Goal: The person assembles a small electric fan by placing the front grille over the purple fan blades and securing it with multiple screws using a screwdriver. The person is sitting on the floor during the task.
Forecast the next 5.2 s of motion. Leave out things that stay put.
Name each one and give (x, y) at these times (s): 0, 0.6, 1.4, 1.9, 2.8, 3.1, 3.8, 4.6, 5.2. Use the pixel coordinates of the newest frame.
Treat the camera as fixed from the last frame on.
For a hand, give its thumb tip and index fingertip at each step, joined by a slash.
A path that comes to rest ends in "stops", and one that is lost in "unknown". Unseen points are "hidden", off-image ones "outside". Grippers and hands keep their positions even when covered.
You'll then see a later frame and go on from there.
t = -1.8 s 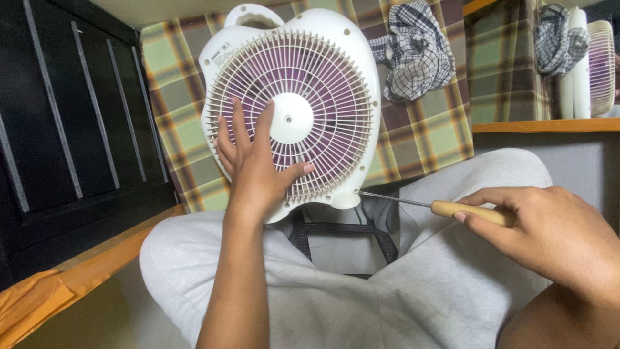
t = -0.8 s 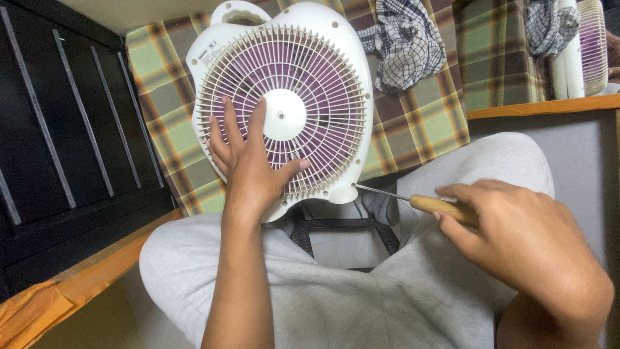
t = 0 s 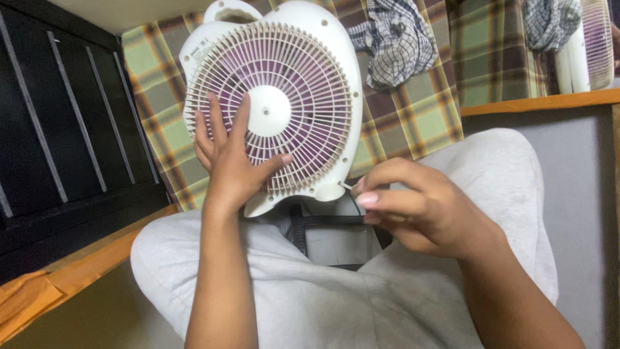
white electric fan with purple blades: (268, 110) (264, 111) (260, 117) (260, 139) (265, 144) (267, 148) (259, 125) (260, 115) (255, 118)
wooden-handled screwdriver: (360, 192) (375, 188) (385, 226) (369, 224) (373, 206) (378, 205) (388, 222) (366, 215) (375, 221)
left hand: (296, 165)/(245, 102) (294, 163)/(239, 101) (290, 165)/(248, 116) (329, 217)/(336, 190) (360, 208)/(367, 183) (369, 221)/(369, 190) (334, 214)/(331, 193) (319, 207)/(325, 185) (312, 195)/(323, 180)
right hand: (365, 214)/(364, 197) (401, 214)/(392, 192) (374, 238)/(395, 223) (375, 229)/(363, 210) (381, 235)/(403, 202) (377, 227)/(406, 193) (376, 235)/(403, 204) (363, 230)/(373, 209) (373, 219)/(394, 200)

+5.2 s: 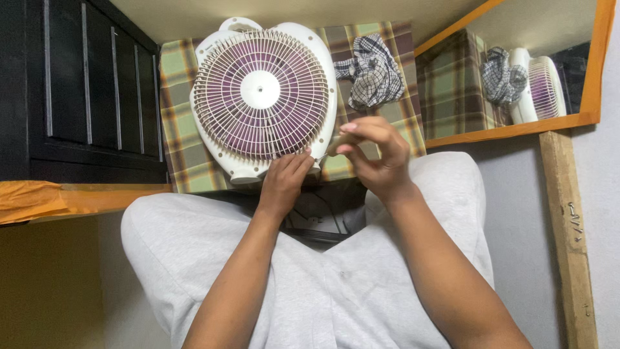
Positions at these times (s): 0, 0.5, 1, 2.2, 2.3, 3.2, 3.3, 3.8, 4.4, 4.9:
right hand: (336, 147)/(349, 124) (320, 153)/(333, 134) (330, 152)/(336, 139) (315, 155)/(332, 141) (323, 151)/(339, 140) (314, 154)/(326, 135) (319, 150)/(326, 134) (315, 156)/(334, 135) (321, 151)/(333, 135) (331, 149)/(328, 129)

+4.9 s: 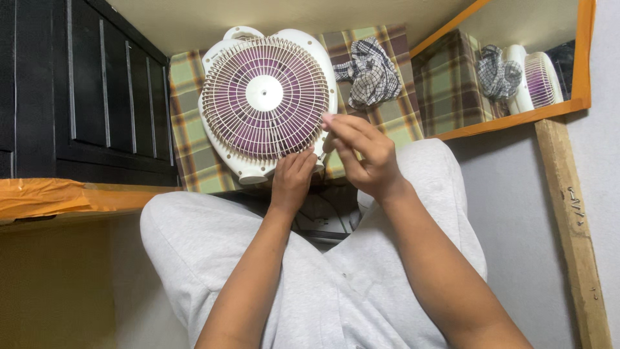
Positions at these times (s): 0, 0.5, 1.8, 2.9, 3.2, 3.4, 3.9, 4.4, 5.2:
right hand: (334, 142)/(330, 122) (336, 146)/(326, 132) (327, 145)/(320, 119) (334, 135)/(325, 109) (330, 147)/(311, 131) (326, 138)/(332, 121) (336, 157)/(320, 127) (326, 135)/(343, 118) (318, 151)/(326, 136)

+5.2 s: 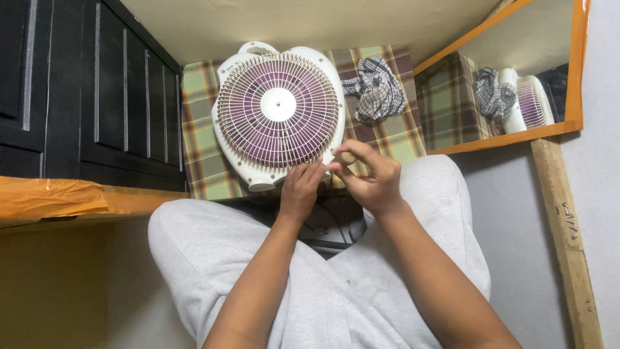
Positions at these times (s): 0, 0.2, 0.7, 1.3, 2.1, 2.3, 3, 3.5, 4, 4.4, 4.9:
wooden-handled screwdriver: (341, 161) (348, 162) (352, 156) (412, 142) (402, 130) (398, 128) (350, 127) (336, 124) (342, 140) (336, 145) (339, 157)
left hand: (314, 177)/(324, 163) (314, 177)/(324, 164) (314, 177)/(322, 162) (316, 174)/(322, 165) (318, 170)/(325, 161) (319, 169)/(323, 161) (319, 175)/(325, 160) (321, 178)/(324, 168) (326, 183)/(326, 163) (326, 179)/(330, 162) (339, 179)/(330, 154)
right hand: (333, 163)/(342, 148) (339, 150)/(354, 149) (342, 147)/(358, 145) (442, 125)/(462, 115) (435, 109)/(447, 104) (434, 107)/(450, 102) (363, 152)/(379, 134) (357, 148)/(351, 134) (352, 150)/(349, 131) (340, 153)/(333, 128) (331, 154)/(357, 142)

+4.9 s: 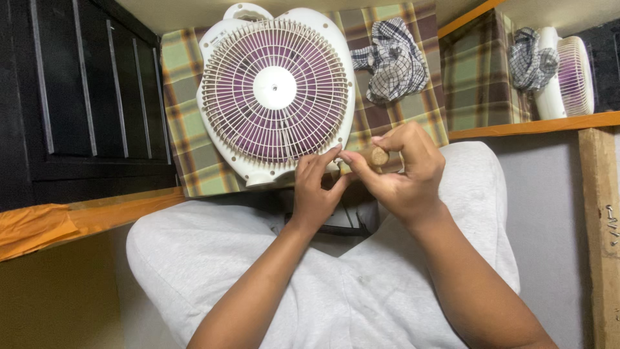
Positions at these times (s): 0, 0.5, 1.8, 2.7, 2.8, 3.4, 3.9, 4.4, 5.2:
wooden-handled screwdriver: (356, 163) (354, 157) (355, 145) (377, 116) (367, 120) (358, 125) (356, 116) stops
left hand: (350, 176)/(340, 148) (345, 164)/(349, 147) (358, 186)/(353, 136) (320, 172)/(282, 119) (320, 170)/(282, 118) (321, 169)/(285, 118) (314, 180)/(305, 152) (411, 156)/(408, 139) (601, 200)/(615, 186)
right hand: (345, 157)/(377, 143) (369, 155)/(355, 122) (379, 157)/(403, 135) (403, 150)/(422, 152) (387, 153)/(405, 145) (371, 157)/(383, 147) (384, 169)/(384, 164) (464, 167)/(463, 159) (585, 220)/(584, 211)

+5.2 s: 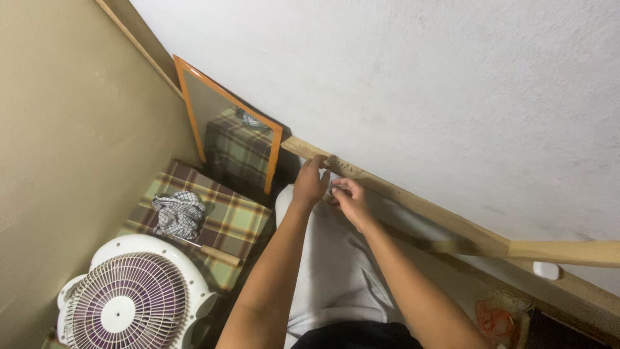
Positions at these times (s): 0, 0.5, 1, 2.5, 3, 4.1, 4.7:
wooden-handled screwdriver: (205, 249) (205, 249) (205, 249) (220, 250) (227, 261) (217, 280) (222, 289)
left hand: (328, 173)/(324, 159) (327, 167)/(319, 162) (300, 190)/(297, 192) outside outside outside outside
right hand: (335, 189)/(332, 182) (339, 192)/(335, 188) (335, 190)/(330, 188) (216, 287)/(213, 278) (196, 301)/(197, 288) (185, 314)/(183, 305) (184, 322)/(183, 313)

